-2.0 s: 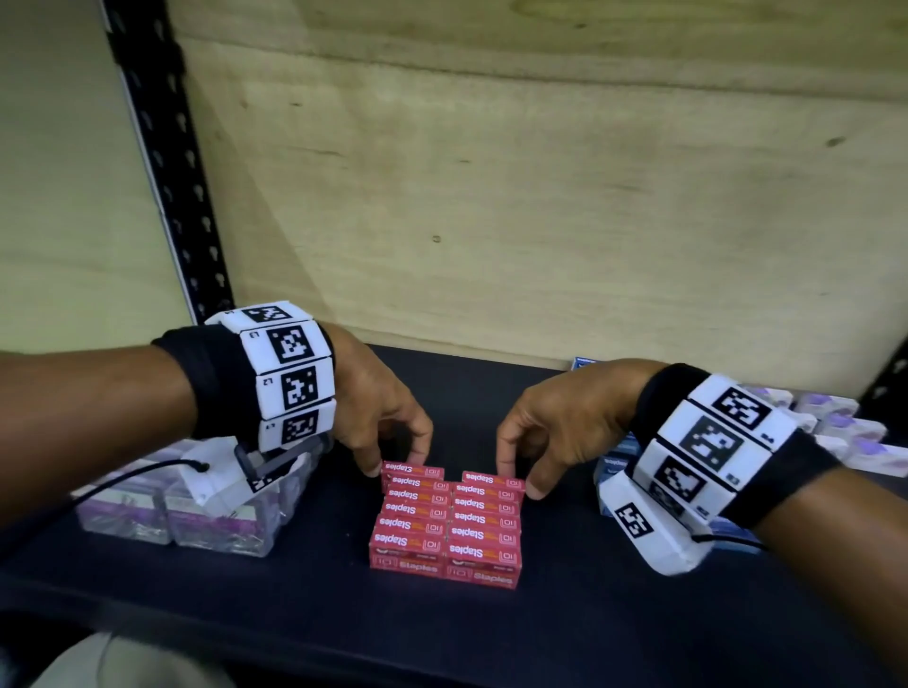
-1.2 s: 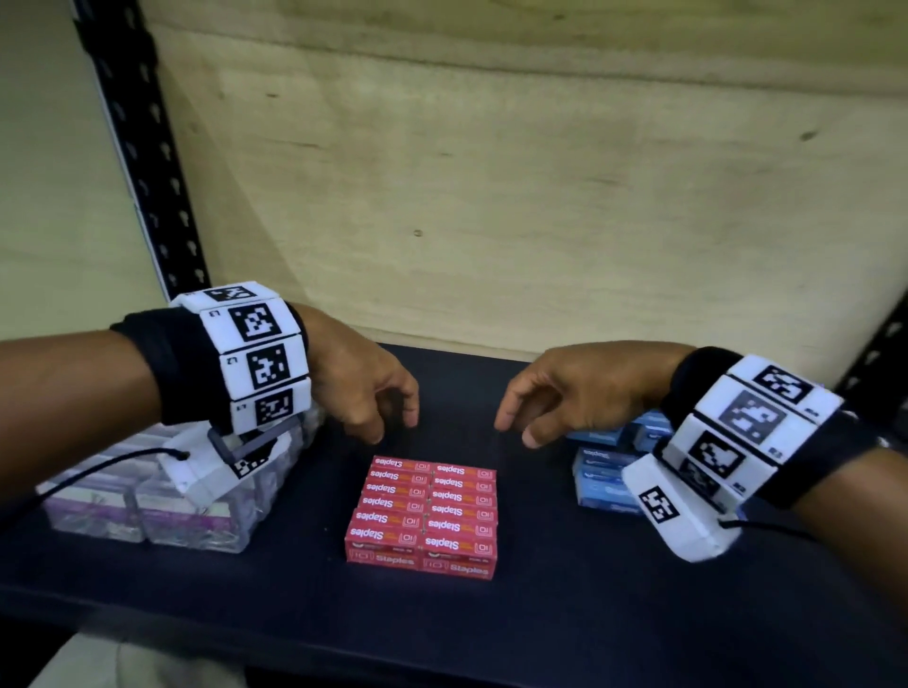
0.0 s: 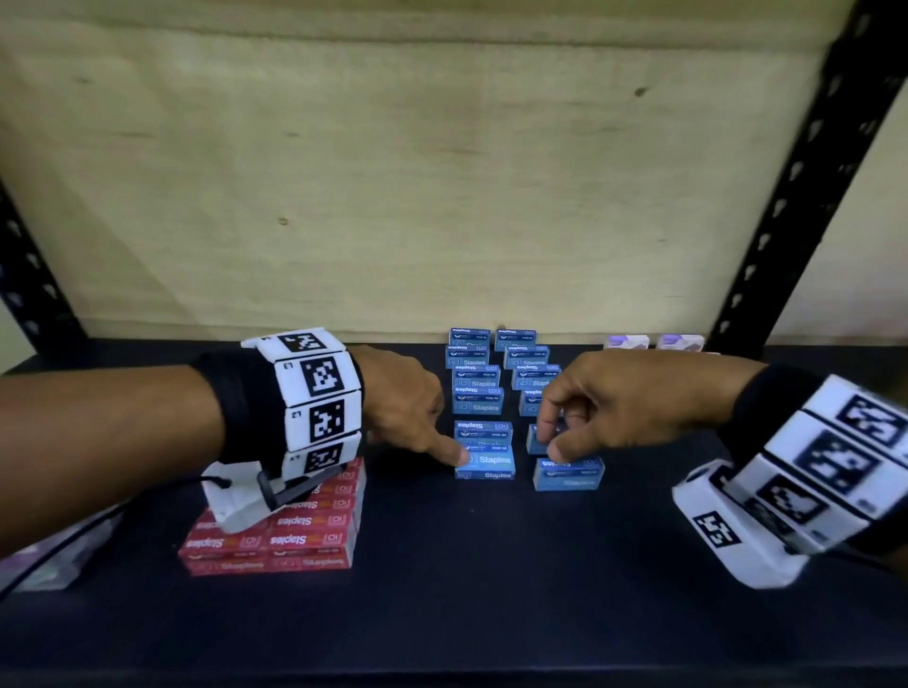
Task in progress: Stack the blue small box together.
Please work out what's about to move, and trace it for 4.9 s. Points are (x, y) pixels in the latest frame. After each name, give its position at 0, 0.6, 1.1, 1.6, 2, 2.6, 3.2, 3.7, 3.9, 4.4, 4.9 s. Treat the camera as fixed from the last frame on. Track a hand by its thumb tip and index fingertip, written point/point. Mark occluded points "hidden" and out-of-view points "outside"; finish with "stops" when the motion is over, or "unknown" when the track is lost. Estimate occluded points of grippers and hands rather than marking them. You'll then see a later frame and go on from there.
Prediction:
blue staples box: (485, 464) (482, 467) (470, 480) (478, 481) (476, 487) (505, 547) stops
blue staples box: (569, 475) (569, 475) (569, 475) (565, 476) (585, 513) (579, 566) (588, 548) stops
left hand: (477, 461)/(413, 444) (463, 471)/(410, 438) (442, 469)/(416, 436) (471, 478)/(493, 449) (465, 498)/(478, 459) (508, 541)/(521, 522) (499, 557)/(509, 531) (500, 559)/(507, 530) (500, 559)/(508, 527) (515, 557)/(501, 504) (524, 443)/(517, 430)
right hand: (542, 451)/(543, 440) (511, 475)/(493, 459) (513, 486)/(508, 461) (568, 484)/(568, 457) (585, 513)/(595, 496) (584, 571)/(589, 556) (609, 573)/(600, 539) (607, 566)/(600, 534) (607, 566)/(600, 537) (607, 554)/(601, 528) (629, 445)/(621, 429)

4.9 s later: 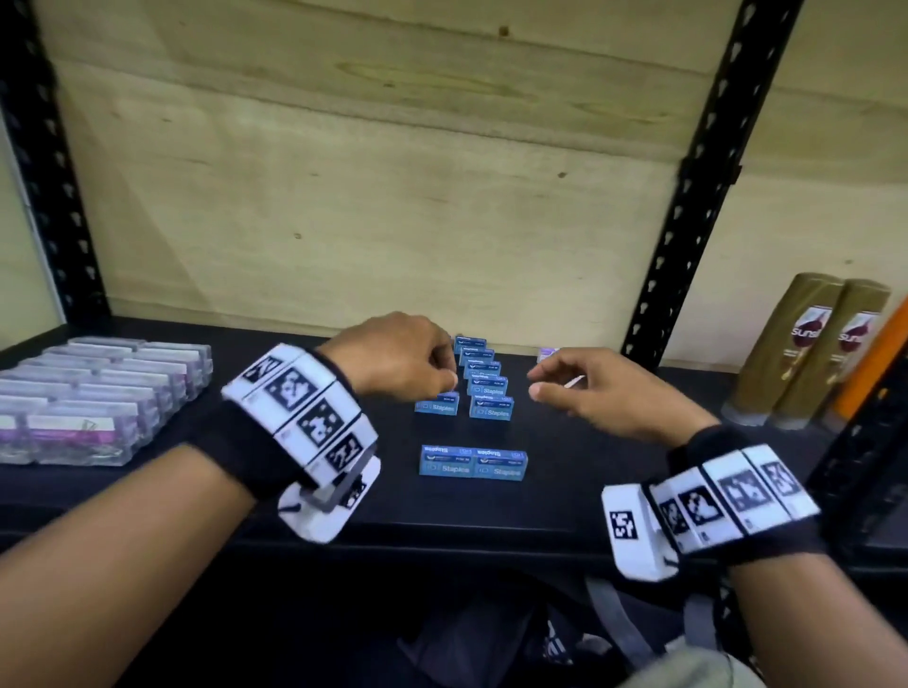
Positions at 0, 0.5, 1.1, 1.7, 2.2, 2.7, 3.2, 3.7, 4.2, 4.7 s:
blue staples box: (437, 404) (437, 404) (430, 423) (419, 448) (438, 446) (452, 447) (452, 446) (444, 442) stops
blue staples box: (491, 409) (491, 409) (496, 427) (507, 448) (501, 448) stops
blue staples box: (437, 381) (437, 381) (437, 381) (437, 381) (437, 381) (437, 381) (437, 381) (437, 381) (437, 380) (440, 399)
left hand: (461, 378)/(458, 375) (421, 385)/(429, 376) (421, 406)/(427, 402) (399, 454)/(429, 437) (442, 478)/(441, 451) (467, 472)/(463, 448) (465, 472)/(463, 449) (443, 412)/(440, 384) (432, 375)/(431, 362) (440, 394)/(433, 387)
right hand: (530, 390)/(527, 383) (517, 400)/(505, 390) (519, 423)/(510, 418) (545, 456)/(521, 448) (490, 481)/(484, 451) (481, 476)/(482, 449) (478, 477)/(477, 450) (492, 417)/(499, 404) (500, 382)/(497, 373) (499, 405)/(505, 399)

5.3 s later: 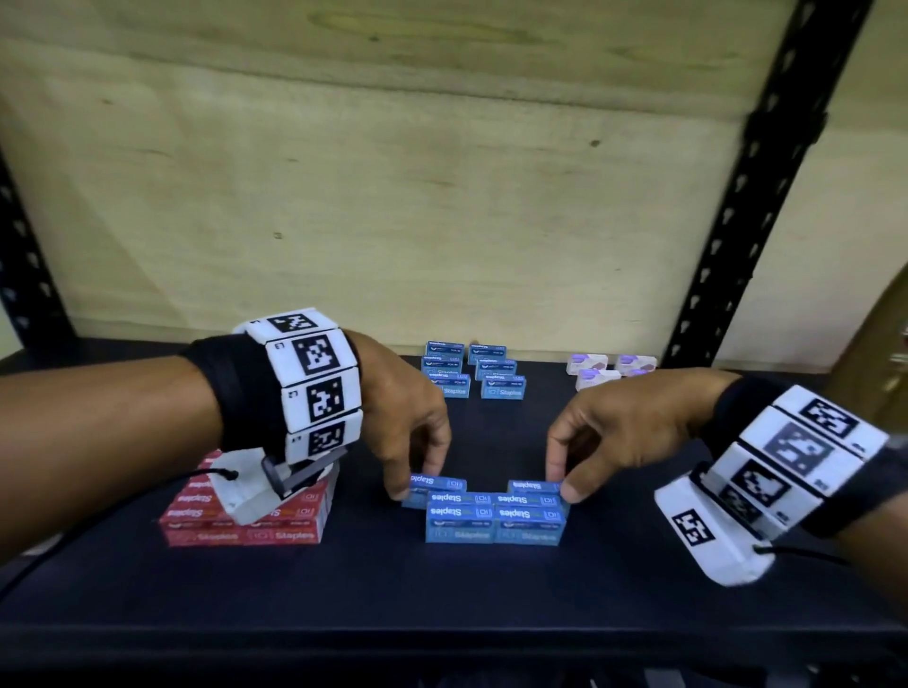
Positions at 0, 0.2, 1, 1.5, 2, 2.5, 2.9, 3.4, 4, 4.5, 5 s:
blue staples box: (433, 489) (432, 491) (461, 485) stops
blue staples box: (450, 386) (450, 386) (450, 386) (449, 384) (450, 435) (434, 474) (452, 475) (461, 473) stops
blue staples box: (502, 387) (502, 387) (502, 387) (502, 386) (522, 443) (544, 480) (534, 478) (525, 475) stops
blue staples box: (441, 366) (441, 366) (441, 366) (441, 366) (441, 366) (441, 366) (441, 366) (441, 366) (441, 366) (444, 376) (443, 441)
blue staples box: (497, 367) (497, 367) (497, 367) (497, 367) (497, 367) (497, 367) (497, 367) (497, 367) (497, 367) (496, 377) (527, 450)
left hand: (413, 497)/(435, 481) (404, 484)/(446, 479) (439, 410)/(445, 398) (443, 386)/(434, 368) (445, 430)/(442, 416) (406, 485)/(440, 471) (430, 480)/(468, 471) (441, 481)/(475, 473) (433, 354)/(437, 341) (435, 373)/(433, 363) (436, 438)/(435, 426)
right hand: (561, 500)/(550, 489) (578, 503)/(546, 490) (536, 403)/(526, 392) (515, 389)/(514, 375) (533, 451)/(538, 435) (568, 498)/(545, 478) (564, 488)/(531, 481) (553, 487)/(522, 484) (520, 363)/(511, 347) (508, 384)/(512, 371) (538, 456)/(538, 442)

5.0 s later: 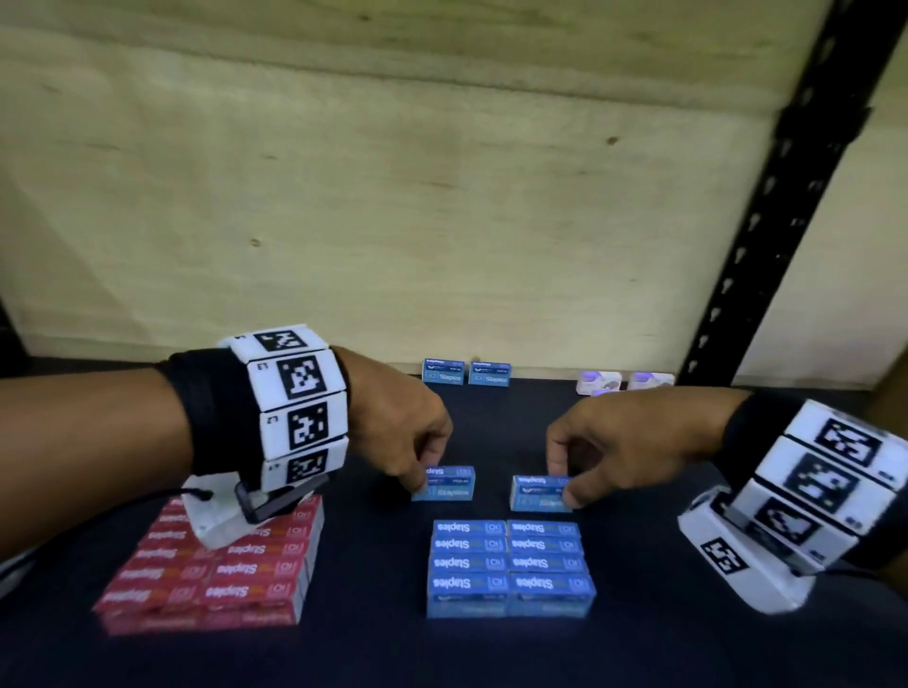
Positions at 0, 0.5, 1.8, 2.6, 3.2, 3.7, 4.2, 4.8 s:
blue staples box: (444, 484) (441, 517) (468, 511) stops
blue staples box: (542, 494) (562, 519) (539, 512) stops
blue staples box: (443, 372) (443, 372) (443, 372) (443, 376) (448, 492) (456, 501) (467, 497) (467, 497)
blue staples box: (490, 373) (490, 373) (490, 373) (490, 380) (542, 492) (541, 500) (534, 498) (534, 498)
left hand: (436, 481)/(435, 464) (413, 517)/(453, 504) (425, 457)/(453, 441) (434, 372)/(431, 364) (440, 495)/(436, 479) (427, 508)/(466, 494) (442, 475)/(479, 460) (640, 418)/(628, 391)
right hand: (554, 501)/(553, 482) (596, 530)/(563, 518) (554, 454)/(543, 445) (507, 380)/(508, 372) (562, 498)/(557, 486) (574, 513)/(548, 498) (602, 480)/(577, 466) (702, 421)/(685, 396)

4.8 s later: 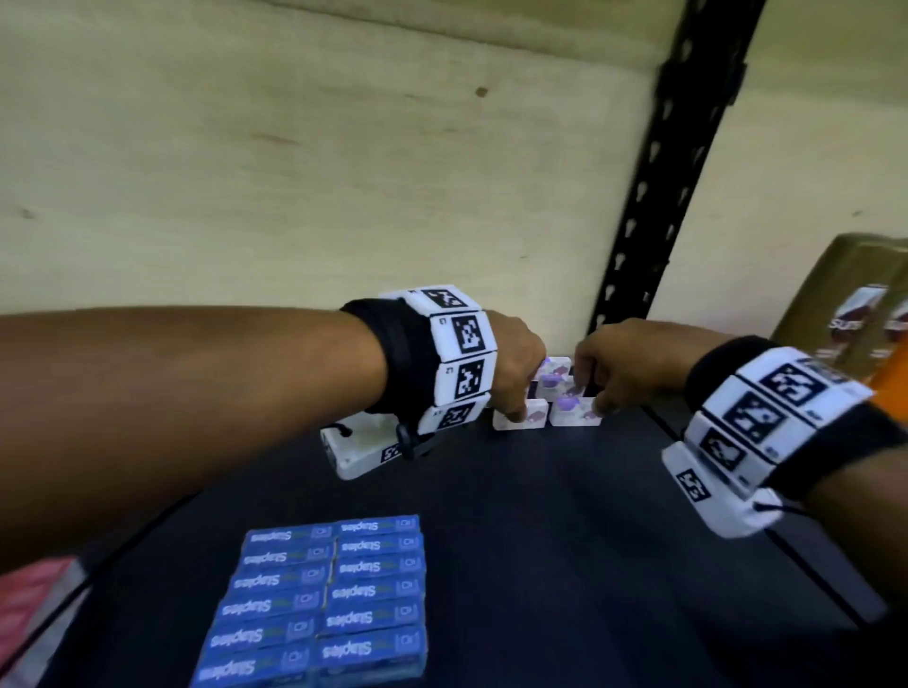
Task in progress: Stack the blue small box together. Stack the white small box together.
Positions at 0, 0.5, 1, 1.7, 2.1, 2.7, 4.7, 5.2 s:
small white and purple box: (521, 414) (543, 480) (583, 590) (585, 591) (586, 590) (584, 593) stops
small white and purple box: (575, 411) (600, 467) (673, 588) stops
small white and purple box: hidden hidden hidden (517, 411) (517, 411) (517, 411) (522, 446) (540, 566)
small white and purple box: (558, 387) (558, 387) (558, 387) (558, 387) (558, 387) (558, 387) (590, 429) (688, 553)
left hand: (526, 410)/(517, 380) (535, 466)/(528, 447) (592, 579)/(573, 540) (596, 596)/(564, 559) (597, 591)/(564, 559) (595, 590)/(568, 562) (514, 420)/(512, 396) (521, 577)/(503, 541)
right hand: (592, 409)/(577, 382) (616, 450)/(612, 444) (703, 606)/(689, 571) (688, 604)/(679, 577) (687, 599)/(673, 574) (686, 600)/(676, 575) (614, 418)/(607, 408) (733, 567)/(704, 554)

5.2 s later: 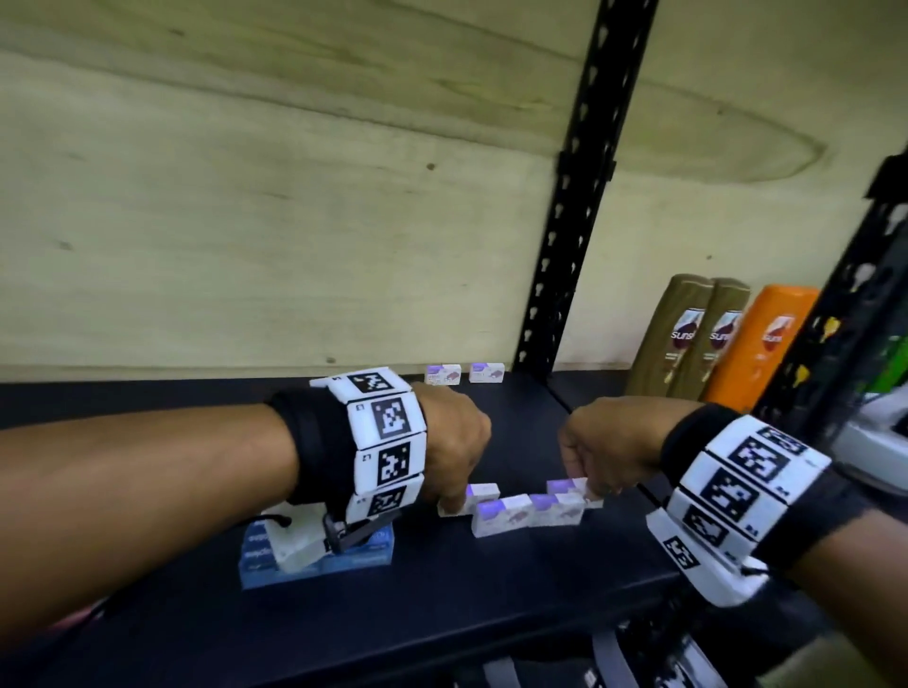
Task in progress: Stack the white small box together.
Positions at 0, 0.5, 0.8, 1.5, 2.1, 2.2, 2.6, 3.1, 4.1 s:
small white and purple box: (471, 498) (488, 494) (491, 494) (498, 492) hidden hidden hidden (498, 502) (504, 493)
small white and purple box: (573, 489) (566, 490) (549, 489) (549, 486) hidden hidden hidden (550, 492) (552, 489)
small white and purple box: (443, 374) (443, 374) (443, 374) (443, 374) (443, 374) (443, 371) (444, 379) (455, 432) (491, 481)
small white and purple box: (487, 372) (487, 372) (487, 372) (487, 372) (487, 372) (485, 370) (487, 377) (524, 433) (561, 477)
left hand: (457, 504)/(446, 483) (491, 546)/(468, 490) (508, 530)/(489, 502) (483, 523)/(494, 454) (443, 367)/(436, 342) (438, 366)/(427, 348) (441, 373)/(435, 365) (454, 418)/(452, 410) (487, 539)/(470, 488)
right hand: (596, 491)/(581, 487) (580, 540)/(551, 492) (556, 531)/(537, 496) (574, 521)/(534, 472) (505, 365)/(494, 346) (499, 366)/(486, 348) (501, 379)/(503, 370) (536, 428)/(531, 418) (583, 527)/(548, 484)

